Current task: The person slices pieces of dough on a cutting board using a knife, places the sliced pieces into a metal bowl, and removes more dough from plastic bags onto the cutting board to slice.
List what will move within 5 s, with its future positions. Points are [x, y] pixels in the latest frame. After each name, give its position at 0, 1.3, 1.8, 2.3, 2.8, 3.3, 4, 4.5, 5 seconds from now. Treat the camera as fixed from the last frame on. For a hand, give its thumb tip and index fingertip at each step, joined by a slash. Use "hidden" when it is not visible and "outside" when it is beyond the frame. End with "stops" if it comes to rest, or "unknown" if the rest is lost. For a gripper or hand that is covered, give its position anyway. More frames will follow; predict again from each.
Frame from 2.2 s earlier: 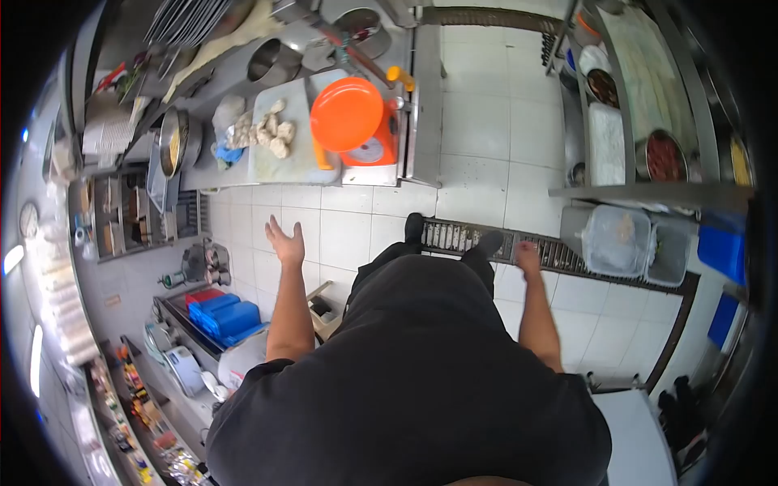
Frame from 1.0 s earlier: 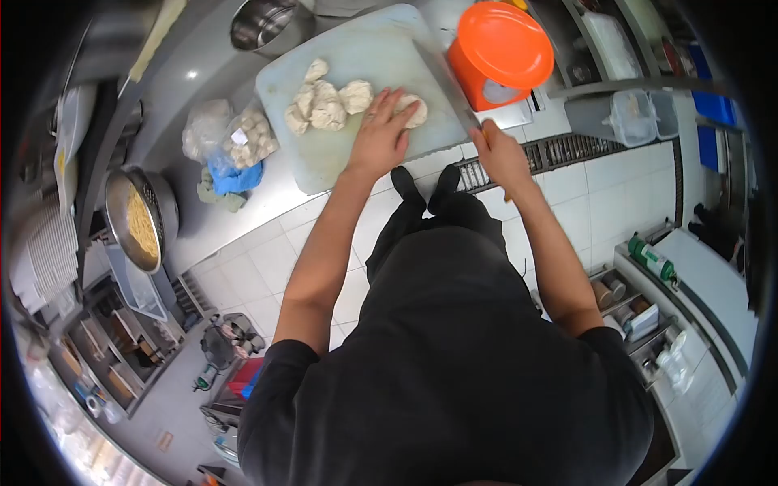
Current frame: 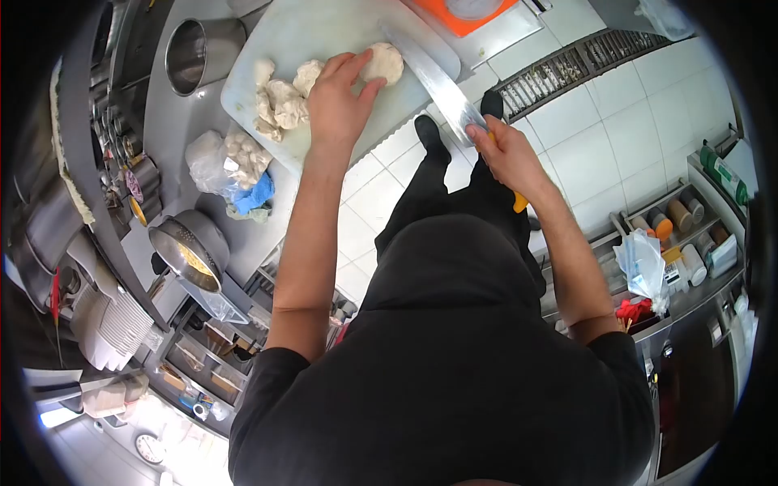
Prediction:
yellow-handled knife: [457, 109] [422, 104] [413, 101] [455, 87] [458, 98] [444, 83] [444, 89] [454, 108] [432, 80]
round dough piece: [382, 64] [382, 64] [383, 62] [388, 61] [390, 60] [389, 56] stops
left hand: [382, 82]/[370, 53] [373, 81]/[363, 60] [396, 76]/[353, 61] [396, 86]/[363, 54] [388, 78]/[368, 51] [385, 78]/[366, 51] [380, 81]/[362, 55] [377, 84]/[358, 63] [374, 85]/[358, 64]
right hand: [468, 127]/[480, 143] [422, 127]/[439, 130] [413, 129]/[430, 128] [460, 136]/[478, 133] [467, 152]/[485, 149] [456, 125]/[471, 124] [455, 134]/[468, 133] [463, 159]/[479, 158] [439, 121]/[454, 116]

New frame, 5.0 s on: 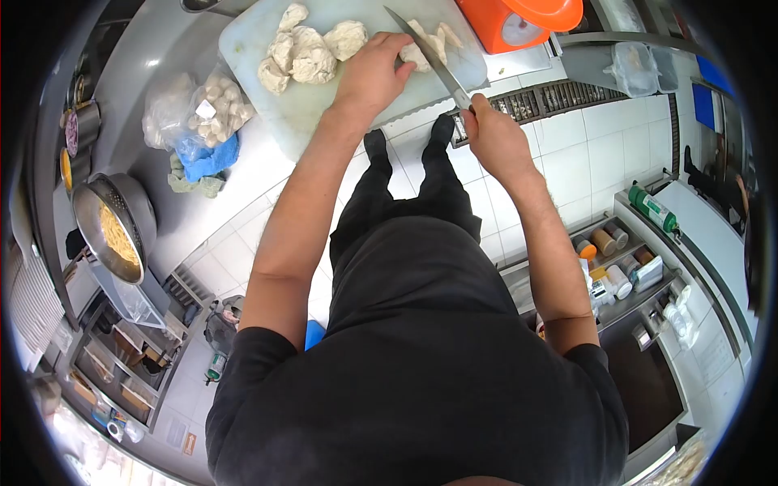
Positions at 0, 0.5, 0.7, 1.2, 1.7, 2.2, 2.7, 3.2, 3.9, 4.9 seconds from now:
yellow-handled knife: [449, 81] [458, 113] [443, 94] [482, 111] [413, 90] [434, 67] [466, 116] [461, 122] [438, 110] [407, 111]
round dough piece: [424, 47] [430, 46] [426, 43] [444, 42] [404, 2] outside stops
lumpy dough piece: [345, 40] [345, 40] [345, 40] [345, 40] [345, 40] [345, 40] [414, 67] [411, 65] [409, 64] [398, 65]
left hand: [413, 65]/[407, 41] [410, 66]/[403, 45] [409, 64]/[400, 44] [469, 48]/[450, 16] [411, 4]/outside outside [401, 79]/[431, 47] [410, 81]/[406, 57] [408, 82]/[406, 59] [410, 87]/[382, 66]
right hand: [466, 114]/[477, 114] [473, 149]/[484, 152] [459, 124]/[469, 126] [484, 138]/[484, 149] [411, 111]/[415, 120] [439, 94]/[442, 108] [475, 140]/[469, 159] [470, 141]/[471, 162] [443, 124]/[449, 143] [412, 131]/[424, 136]

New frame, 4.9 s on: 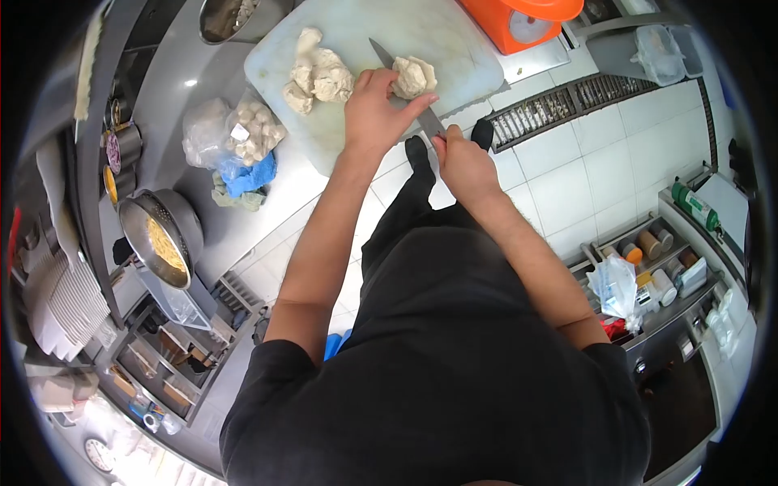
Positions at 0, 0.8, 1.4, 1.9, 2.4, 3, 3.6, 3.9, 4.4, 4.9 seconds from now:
yellow-handled knife: [429, 122] [475, 111] [482, 124] [474, 111] [460, 110] [469, 129] [462, 120] [461, 128] [448, 102] [503, 119]
lumpy dough piece: [413, 78] [427, 77] [430, 78] [426, 72] [423, 71] [425, 71] [423, 72] [427, 72] [425, 69] [430, 65]
left hand: [426, 98]/[398, 80] [430, 100]/[418, 69] [434, 93]/[420, 64] [427, 95]/[415, 67] [427, 93]/[413, 66] [424, 96]/[408, 69] [419, 98]/[403, 73] [419, 97]/[401, 77] [420, 92]/[401, 71] [457, 72]/[428, 42]
right hand: [436, 141]/[449, 145] [489, 153]/[500, 150] [504, 169]/[517, 168] [496, 146]/[508, 146] [478, 143]/[490, 144] [493, 172]/[505, 171] [485, 155]/[497, 156] [485, 170]/[497, 169] [470, 127]/[481, 126] [508, 149]/[509, 163]

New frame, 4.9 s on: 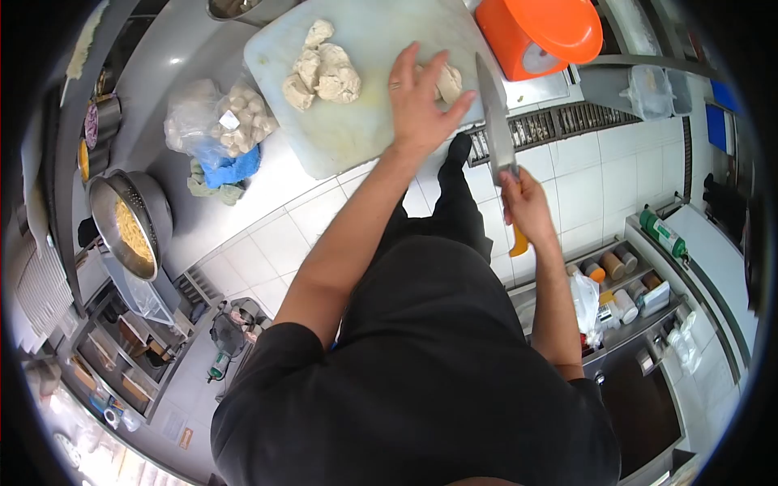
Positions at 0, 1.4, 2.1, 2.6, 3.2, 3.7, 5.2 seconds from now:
yellow-handled knife: [500, 143] [469, 152] [489, 158] [476, 153] [455, 133] [449, 142] [468, 119]
lumpy dough piece: [445, 83] outside hidden hidden hidden hidden hidden
large lumpy dough piece: [338, 83] [340, 91] [431, 85] stops
left hand: [468, 93]/[447, 59] [349, 108]/[335, 76] [428, 99]/[429, 70] [430, 105]/[430, 76] [429, 103]/[427, 74] [425, 103]/[418, 77] [429, 110]/[424, 74]
right hand: [501, 173]/[499, 185] [471, 184]/[479, 193] [494, 173]/[489, 195] [483, 171]/[481, 189] [459, 151]/[466, 160] [451, 162]/[460, 172] [476, 149]/[487, 149]

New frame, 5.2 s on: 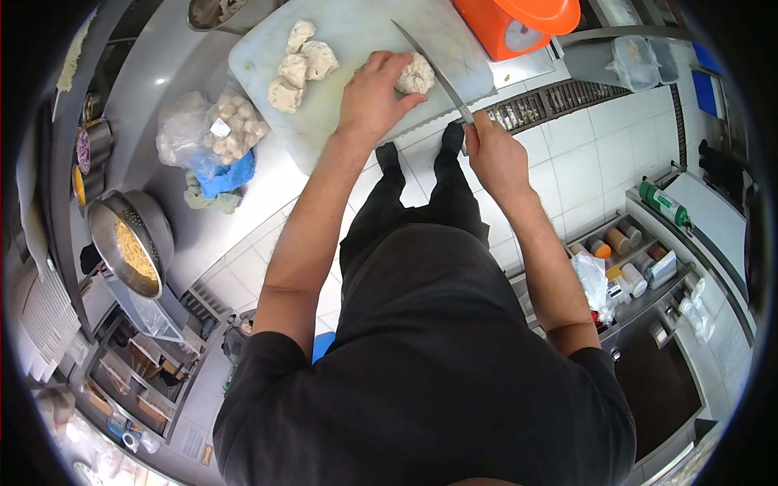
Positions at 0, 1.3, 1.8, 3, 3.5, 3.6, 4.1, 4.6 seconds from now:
yellow-handled knife: [457, 101] [459, 119] [444, 110] [440, 96] [444, 122] [437, 114] [486, 124] [519, 116]
large lumpy dough piece: [415, 74] [419, 69] [419, 67] [421, 63] [419, 61] [418, 59] [418, 57] [426, 56]
left hand: [418, 97]/[408, 61] [414, 93]/[404, 59] [416, 94]/[404, 61] [409, 93]/[396, 71] [408, 92]/[395, 72] [408, 92]/[397, 73] [416, 81]/[400, 46] [455, 58]/[425, 26]
right hand: [469, 130]/[480, 129] [479, 160]/[489, 158] [463, 145]/[471, 145] [459, 124]/[470, 124] [467, 162]/[476, 160] [457, 147]/[466, 146] [487, 155]/[494, 163] [528, 146]/[532, 150]

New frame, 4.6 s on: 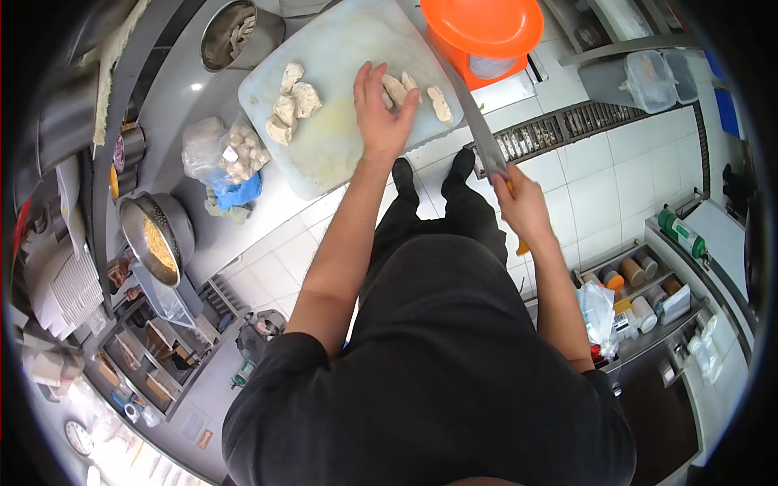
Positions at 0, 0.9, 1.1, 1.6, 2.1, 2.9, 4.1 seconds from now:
yellow-handled knife: [486, 146] [276, 106] [292, 98] [414, 150] [377, 85] [386, 63] [384, 64]
large lumpy dough piece: [400, 91] [249, 34] [241, 39] [233, 42] hidden hidden hidden
left hand: [417, 94]/[386, 66] [239, 36]/[226, 25] [215, 31]/[212, 24] [341, 99]/[354, 91] [219, 54]/[209, 46] [296, 104]/[298, 84] [310, 90]/[306, 78]
right hand: [493, 176]/[500, 180] [280, 128]/[298, 130] [295, 121]/[314, 127] [413, 177]/[419, 188] [382, 103]/[394, 112] [383, 84]/[405, 96] [377, 83]/[400, 97]

